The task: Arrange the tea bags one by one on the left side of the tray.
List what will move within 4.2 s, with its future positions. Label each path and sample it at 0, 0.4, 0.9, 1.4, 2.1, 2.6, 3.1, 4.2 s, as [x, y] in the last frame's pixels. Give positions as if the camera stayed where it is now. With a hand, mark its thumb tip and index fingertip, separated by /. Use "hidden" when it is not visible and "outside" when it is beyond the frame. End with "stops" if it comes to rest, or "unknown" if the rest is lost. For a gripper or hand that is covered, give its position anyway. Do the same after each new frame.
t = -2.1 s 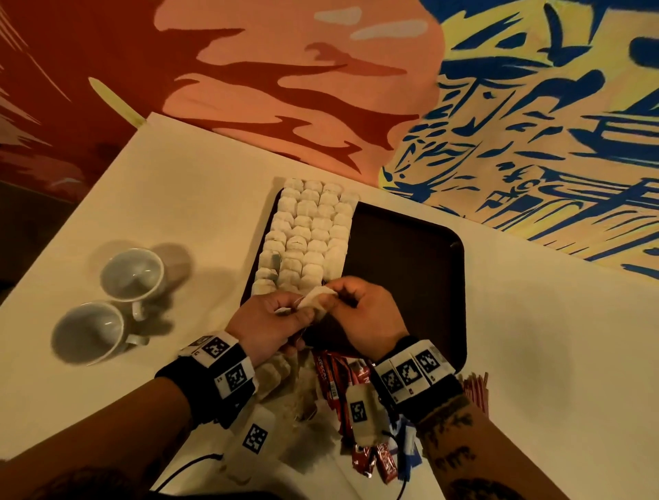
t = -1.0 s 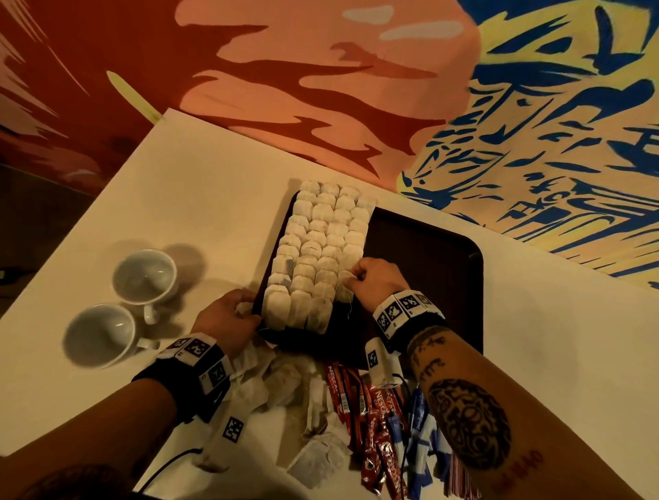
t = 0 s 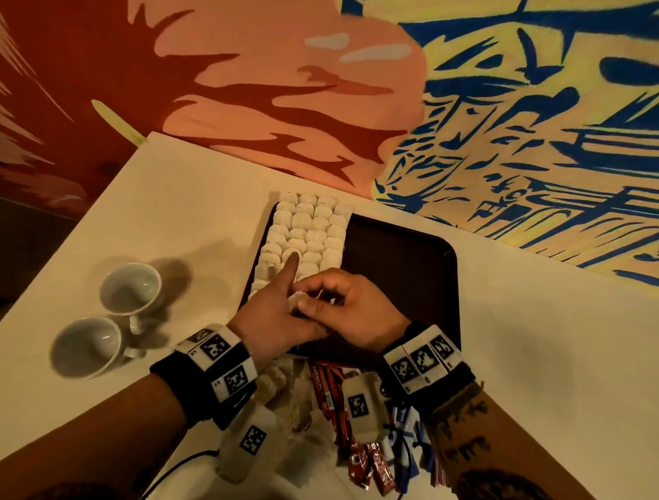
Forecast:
white tea bag: [297, 301] [329, 308] [342, 336] [327, 316] [326, 299] stops
left hand: [335, 329]/[294, 251] [325, 315]/[330, 315] [260, 317]/[267, 309] [240, 327]/[239, 303] [227, 324]/[226, 314] [272, 429]/[284, 378] [246, 379]/[257, 373] [244, 339]/[229, 351]
right hand: [299, 300]/[294, 297] [339, 299]/[342, 301] [343, 325]/[343, 326] [325, 305]/[330, 304] [333, 293]/[345, 281] [338, 353]/[344, 347] [342, 353]/[341, 350] [256, 403]/[264, 395]

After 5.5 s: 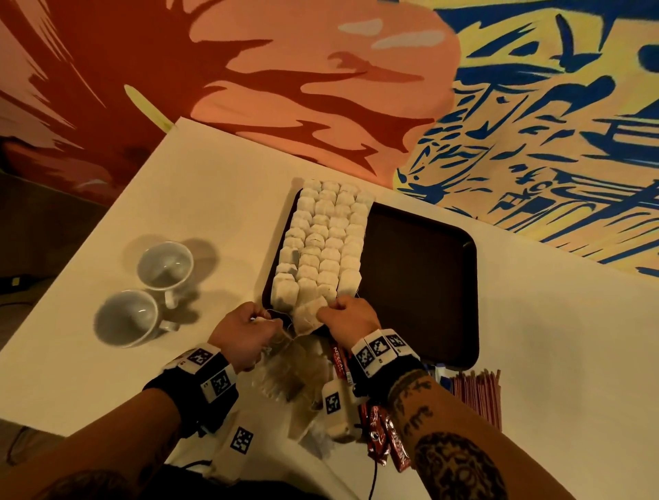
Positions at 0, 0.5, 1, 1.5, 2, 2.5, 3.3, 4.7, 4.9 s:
white tea bag with string: [309, 316] [342, 289] [352, 281] [383, 242] [380, 218] [379, 214] stops
white tea bag: hidden hidden hidden hidden hidden hidden [354, 275] [344, 300] [344, 299]
left hand: [282, 319]/[273, 321] [349, 304]/[351, 286] [359, 291]/[356, 301] [308, 276]/[313, 277] [302, 268]/[308, 267] [305, 271]/[309, 266] [360, 279]/[353, 267] [277, 279]/[281, 286] [277, 276]/[282, 282]
right hand: [319, 312]/[323, 317] [349, 275]/[354, 283] [358, 276]/[357, 273] [385, 231]/[386, 230] [380, 205]/[385, 203] [379, 204]/[384, 199] [353, 290]/[362, 267] [345, 288]/[351, 289] [345, 287]/[350, 285]

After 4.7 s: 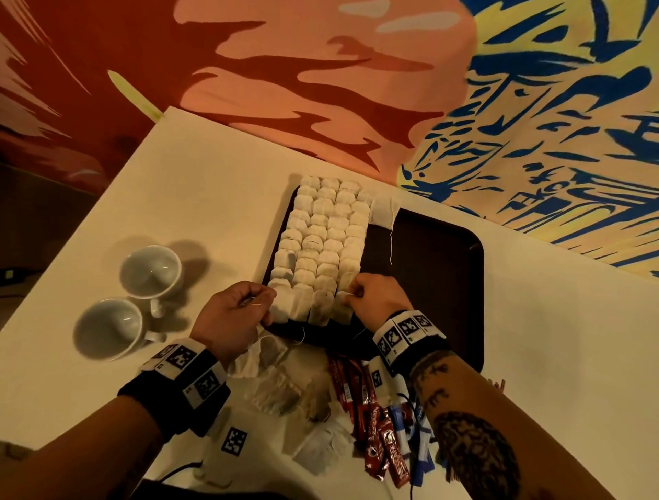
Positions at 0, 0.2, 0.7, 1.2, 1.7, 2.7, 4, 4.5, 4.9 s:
white tea bag: hidden hidden hidden [312, 299] [351, 285] [355, 305] [344, 309] [347, 319] [350, 330]
white tea bag: hidden hidden hidden hidden [303, 296] [333, 293] [279, 290] [315, 317] [340, 305]
left hand: [270, 288]/[275, 296] [270, 285]/[276, 291] [283, 283]/[287, 290] [308, 298]/[317, 271] [306, 284]/[312, 257] [349, 319]/[347, 274] [270, 294]/[284, 267] [320, 329]/[311, 260] [336, 312]/[337, 314]
right hand: [343, 294]/[349, 295] [343, 293]/[349, 291] [354, 288]/[359, 283] [305, 312]/[318, 300] [348, 296]/[368, 285] [347, 306]/[346, 298] [336, 322]/[353, 297] [323, 317]/[320, 319] [334, 310]/[335, 291]

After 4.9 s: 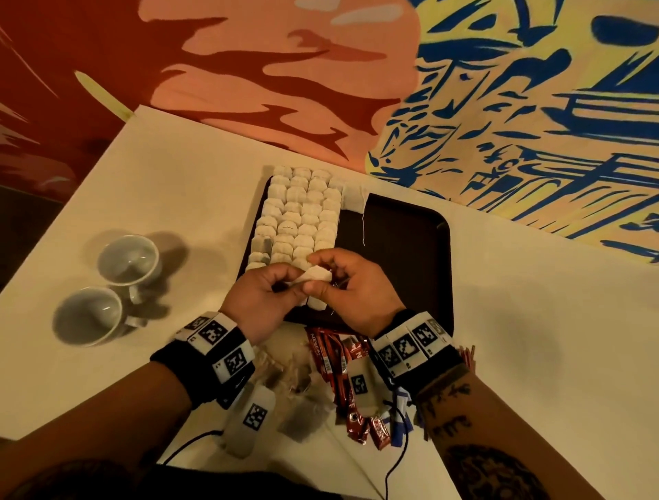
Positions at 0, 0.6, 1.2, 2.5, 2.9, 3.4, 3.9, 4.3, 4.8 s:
white tea bag: [312, 275] [300, 301] stops
white tea bag with string: hidden hidden hidden [297, 318] [308, 309] [353, 258] [354, 246] [377, 255] [357, 224]
left hand: [309, 284]/[310, 285] [230, 302]/[237, 299] [221, 347]/[213, 329] [258, 341]/[248, 335] [293, 318]/[297, 263] [322, 236]/[321, 250] [342, 243]/[331, 244] [287, 238]/[285, 237] [307, 229]/[301, 215]
right hand: [306, 280]/[307, 264] [297, 300]/[297, 297] [294, 288]/[307, 272] [284, 323]/[294, 307] [304, 304]/[302, 296] [356, 247]/[353, 249] [348, 240]/[352, 229] [376, 247]/[375, 245] [356, 215]/[360, 215]

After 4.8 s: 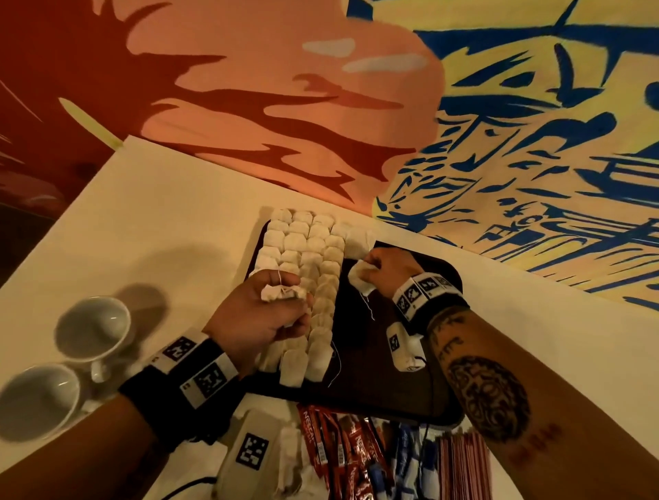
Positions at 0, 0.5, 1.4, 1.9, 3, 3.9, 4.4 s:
white tea bag with string: [361, 276] [355, 259] [356, 257] [360, 246] stops
white tea bag with string: hidden hidden hidden [332, 321] [344, 326] [359, 289] [353, 269]
left hand: [304, 302]/[299, 282] [307, 298]/[299, 283] [319, 306]/[315, 277] [340, 314]/[326, 279] [334, 328]/[328, 293] [275, 285]/[283, 292] [271, 283]/[276, 293]
right hand: [361, 269]/[365, 268] [353, 255]/[362, 244] [355, 243]/[360, 237] [322, 355]/[332, 310] [353, 310]/[344, 312] [356, 280]/[361, 279] [353, 259]/[356, 255]

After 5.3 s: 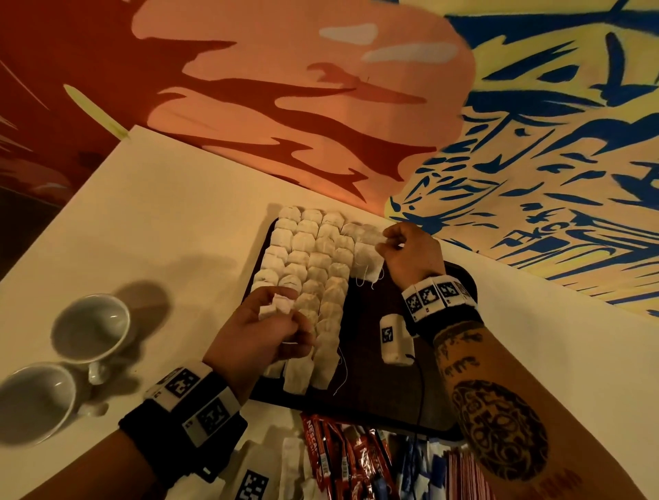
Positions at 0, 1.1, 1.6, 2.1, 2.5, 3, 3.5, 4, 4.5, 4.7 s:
white tea bag with string: [278, 308] [381, 358] [384, 358] [363, 310] [362, 281] [361, 276] [365, 270] stops
bunch of loose tea bags: [295, 474] [295, 474] [295, 474] [295, 474] [295, 474] [295, 474] [295, 474] [304, 475] [248, 441] [228, 452]
left hand: [293, 317]/[300, 298] [376, 381]/[376, 377] [309, 349]/[321, 348] [245, 329]/[242, 315] [235, 336]/[237, 309] [235, 336]/[236, 307] [228, 341]/[220, 326] outside/[300, 441] [193, 445]/[236, 394] [140, 439]/[195, 408]
right hand: [378, 243]/[384, 235] [392, 370]/[386, 358] [391, 353]/[385, 353] [363, 303]/[366, 297] [368, 272]/[369, 268] [369, 271]/[370, 265] [368, 294]/[379, 291] [361, 407]/[361, 395] [347, 402]/[343, 386] [294, 428]/[287, 414]

